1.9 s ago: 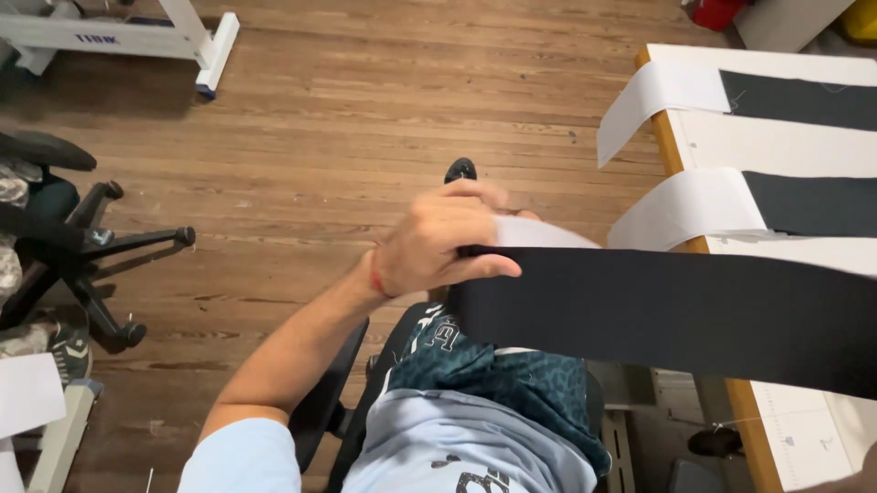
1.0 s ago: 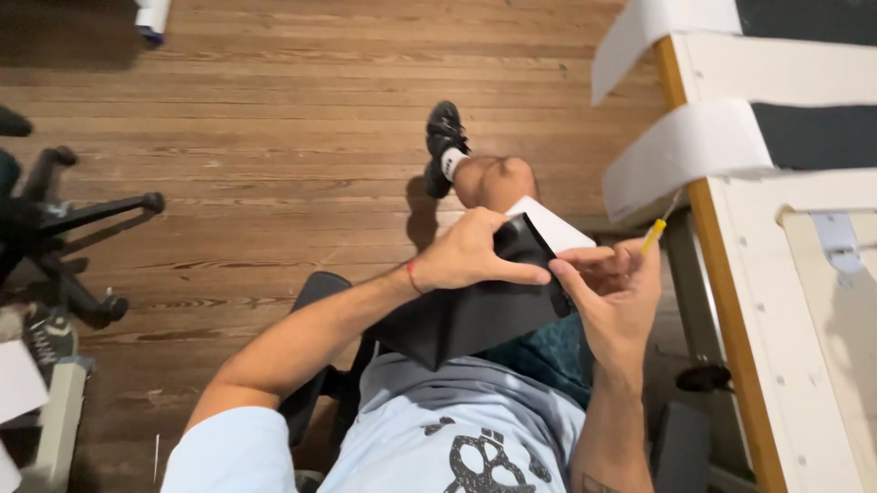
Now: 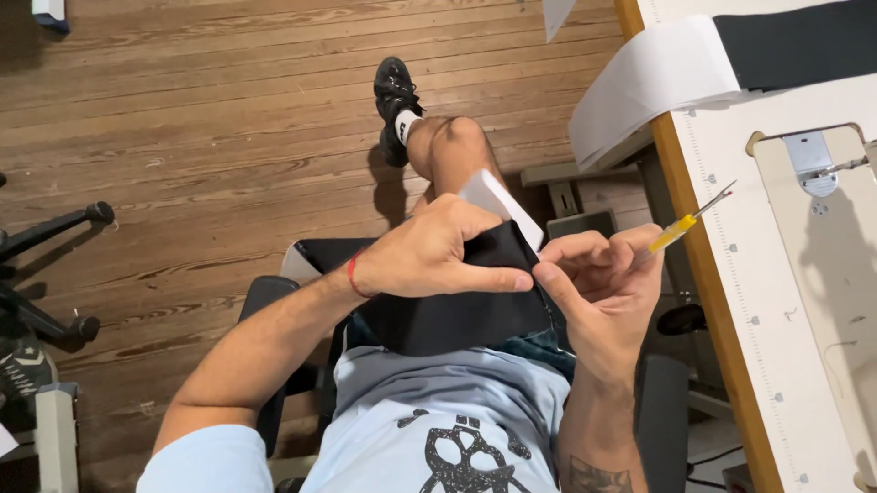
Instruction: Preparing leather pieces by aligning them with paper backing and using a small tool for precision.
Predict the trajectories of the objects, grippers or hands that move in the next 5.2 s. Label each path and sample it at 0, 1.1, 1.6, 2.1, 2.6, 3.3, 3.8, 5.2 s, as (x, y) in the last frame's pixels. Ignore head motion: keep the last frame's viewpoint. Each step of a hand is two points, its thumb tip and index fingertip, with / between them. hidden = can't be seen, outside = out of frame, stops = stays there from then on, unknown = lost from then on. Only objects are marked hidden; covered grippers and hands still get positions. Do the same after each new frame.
yellow-handled seam ripper: (674, 231) (548, 339) (540, 335) (549, 313) (543, 308) (539, 305) (542, 308) (537, 300)
left hand: (524, 281)/(493, 279) (509, 283)/(510, 264) (509, 288)/(509, 276) (520, 279)/(511, 265) (518, 282)/(517, 267) (519, 297)/(521, 280) (520, 303)/(526, 286) (503, 302)/(519, 274)
right hand: (542, 265)/(613, 264) (538, 360)/(570, 383) (535, 343)/(565, 381) (548, 329)/(564, 333) (541, 324)/(553, 330) (541, 321)/(544, 332) (546, 327)/(545, 337) (546, 317)/(543, 329)

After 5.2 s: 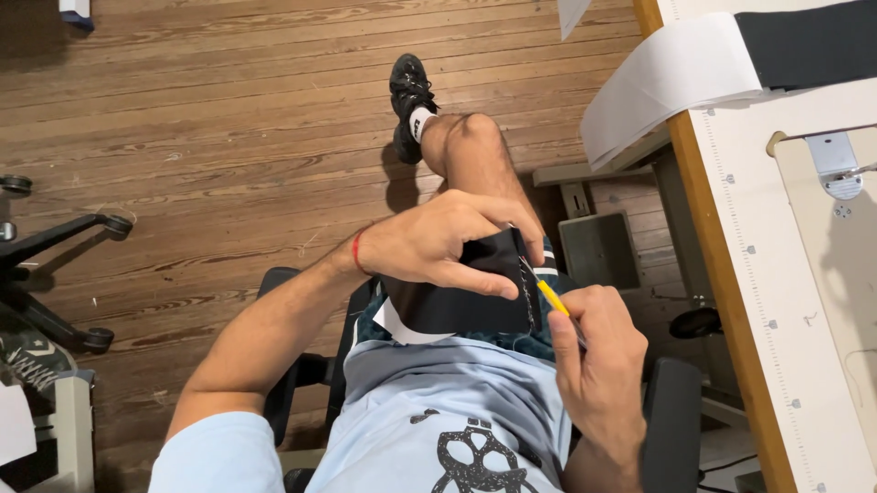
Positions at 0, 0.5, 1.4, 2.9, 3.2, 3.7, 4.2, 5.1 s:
black strip with stitched white backing piece: (466, 304) (469, 313) (498, 306) (485, 322) (481, 322) (479, 317) (475, 317) (491, 327)
yellow-handled seam ripper: (551, 296) (626, 281) (612, 319) (545, 321) (545, 308) (545, 303) (543, 296) (585, 274)
left hand: (518, 295)/(534, 268) (532, 314)/(541, 270) (535, 272)/(547, 258) (532, 288)/(547, 274) (532, 287)/(544, 276) (528, 274)/(543, 267) (527, 279)/(540, 264) (535, 274)/(507, 277)
right hand: (560, 312)/(557, 325) (542, 275)/(596, 294) (606, 333)/(581, 321) (541, 328)/(567, 373) (541, 320)/(556, 346) (543, 320)/(550, 337) (544, 313)/(551, 336) (544, 261)/(539, 267)

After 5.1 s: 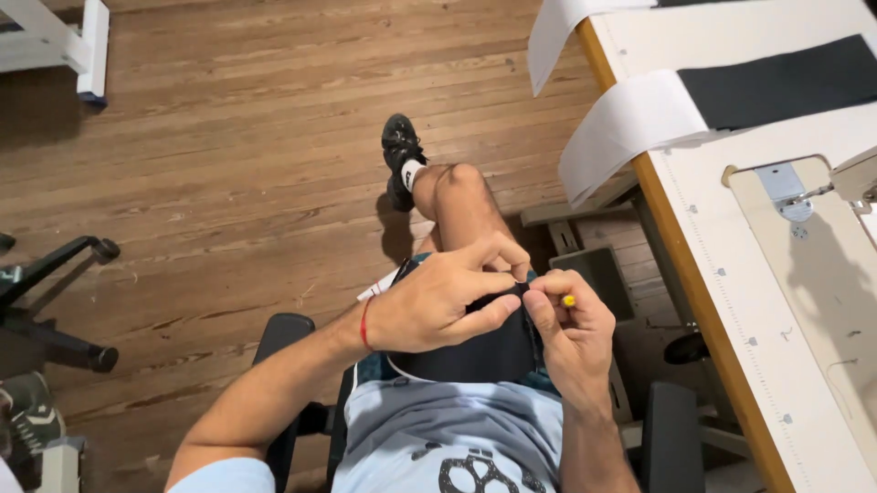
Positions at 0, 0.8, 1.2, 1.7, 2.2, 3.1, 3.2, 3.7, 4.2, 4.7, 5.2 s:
black strip with stitched white backing piece: (482, 353) (496, 345) (490, 353) (488, 357) (485, 358) (477, 362) (469, 358) (467, 338) (476, 362) (497, 358) (500, 354)
yellow-handled seam ripper: (567, 300) (560, 362) (546, 340) (542, 333) (539, 337) (538, 328) (537, 329) (540, 329) (631, 294) (615, 274) (585, 348)
left hand: (518, 300)/(494, 304) (503, 282)/(503, 297) (508, 291)/(518, 304) (511, 292)/(520, 305) (511, 292)/(524, 306) (516, 300)/(528, 301) (511, 300)/(522, 301) (494, 272)/(503, 287) (521, 310)/(517, 312) (519, 298)/(536, 311) (509, 298)/(515, 309)
right hand: (529, 290)/(525, 295) (555, 363)/(562, 378) (546, 344)/(554, 364) (553, 348)/(548, 366) (551, 353)/(547, 376) (552, 340)/(541, 367) (556, 338)/(542, 372) (548, 340)/(531, 350) (534, 307)/(596, 313) (535, 301)/(586, 298) (580, 353)/(559, 347)

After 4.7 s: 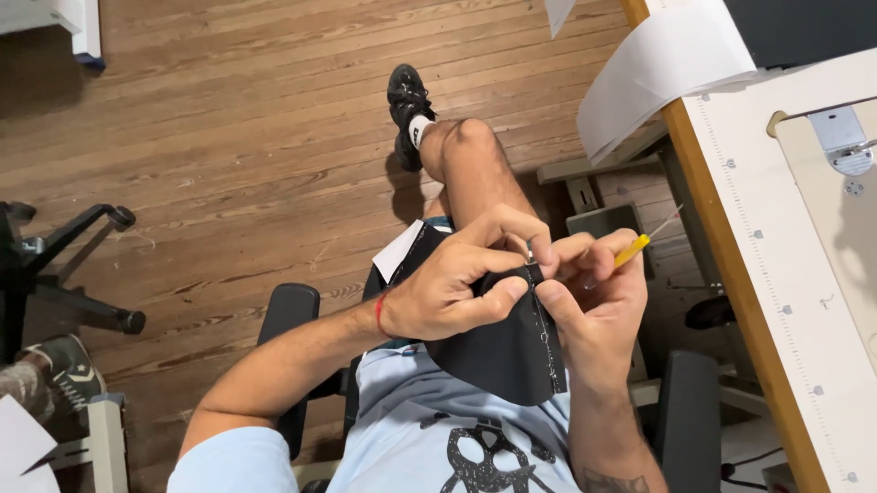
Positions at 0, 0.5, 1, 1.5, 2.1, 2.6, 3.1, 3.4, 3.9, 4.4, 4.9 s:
black strip with stitched white backing piece: (500, 342) (501, 342) (492, 350) (485, 352) (476, 346) (478, 348) (479, 345) (475, 348) (470, 348) stops
yellow-handled seam ripper: (632, 249) (596, 331) (545, 338) (541, 328) (541, 328) (539, 330) (536, 330) (532, 328) (535, 331) (530, 323) (529, 318)
left hand: (523, 280)/(542, 293) (510, 282)/(519, 291) (505, 295)/(521, 298) (509, 291)/(521, 298) (506, 284)/(530, 287) (502, 283)/(529, 287) (504, 285)/(525, 288) (504, 284)/(522, 287) (507, 290)/(518, 289) (506, 285)/(517, 292) (509, 280)/(505, 298)
right hand: (542, 281)/(598, 276) (590, 338)/(568, 329) (543, 348)/(566, 379) (537, 347)/(558, 369) (547, 348)/(561, 376) (539, 345)/(560, 375) (535, 344)/(558, 373) (531, 343)/(553, 369) (535, 347)/(557, 376) (527, 340)/(545, 365) (528, 336)/(532, 351)

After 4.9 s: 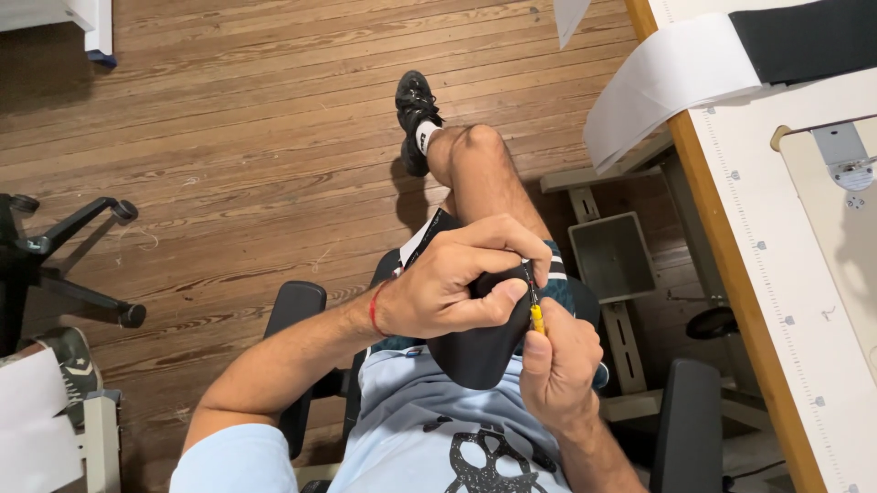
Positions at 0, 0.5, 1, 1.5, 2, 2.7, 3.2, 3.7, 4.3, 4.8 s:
black strip with stitched white backing piece: (477, 348) (472, 345) (462, 345) (481, 284) (479, 324) (509, 341) (524, 333) (519, 342) (487, 337) (479, 332)
yellow-handled seam ripper: (537, 319) (537, 315) (538, 313) (540, 303) (597, 273) (600, 270) (580, 333) (555, 326) (552, 315) (557, 307)
left hand: (522, 279)/(516, 297) (522, 276)/(531, 284) (524, 282)/(534, 294) (515, 272)/(505, 275) (507, 265)/(532, 266) (528, 280)/(534, 299) (523, 273)/(523, 284) (520, 284)/(540, 286) (524, 284)/(537, 285) (512, 278)/(527, 284)
right hand: (536, 336)/(539, 352) (533, 330)/(543, 350) (540, 331)/(530, 351) (553, 318)/(546, 359) (584, 284)/(565, 283) (562, 271)/(561, 273) (579, 341)/(578, 347) (565, 337)/(558, 355) (562, 330)/(556, 352) (566, 325)/(551, 314)

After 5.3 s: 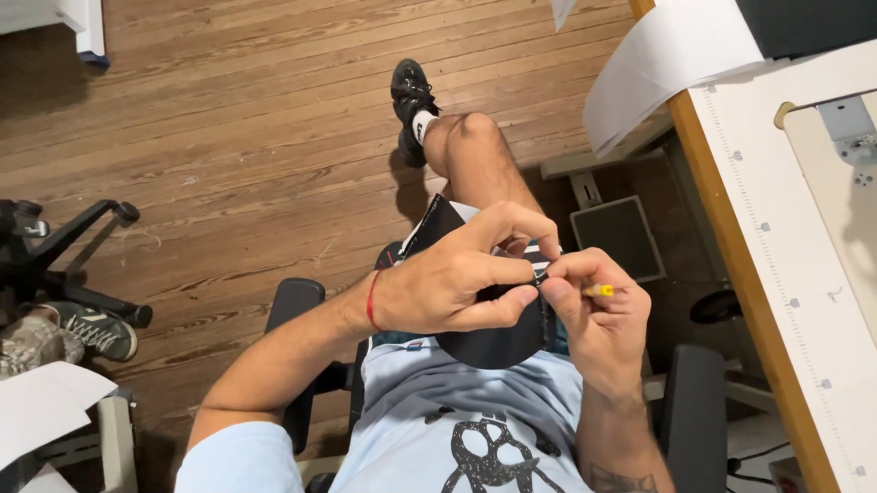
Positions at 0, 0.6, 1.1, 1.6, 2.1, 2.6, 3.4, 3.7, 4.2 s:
black strip with stitched white backing piece: (493, 342) (517, 326) (503, 331) (499, 341) (506, 339) (524, 287) (469, 194) (454, 231) (615, 229)
yellow-handled seam ripper: (600, 290) (644, 286) (551, 324) (553, 307) (670, 261) (641, 202) (622, 190) (730, 185) (806, 71)
left hand: (531, 292)/(531, 290) (521, 277)/(527, 273) (517, 276)/(540, 279) (526, 285)/(549, 282) (537, 283)/(536, 284) (519, 228)/(533, 231) (406, 131)/(428, 163) (421, 152)/(418, 167) (494, 205)/(525, 139)
right hand: (551, 280)/(551, 289) (613, 288)/(610, 285) (547, 332)/(569, 361) (549, 324)/(564, 349) (558, 279)/(622, 285) (594, 228)/(609, 237) (516, 234)/(577, 216) (597, 174)/(661, 180) (655, 167)/(716, 136)

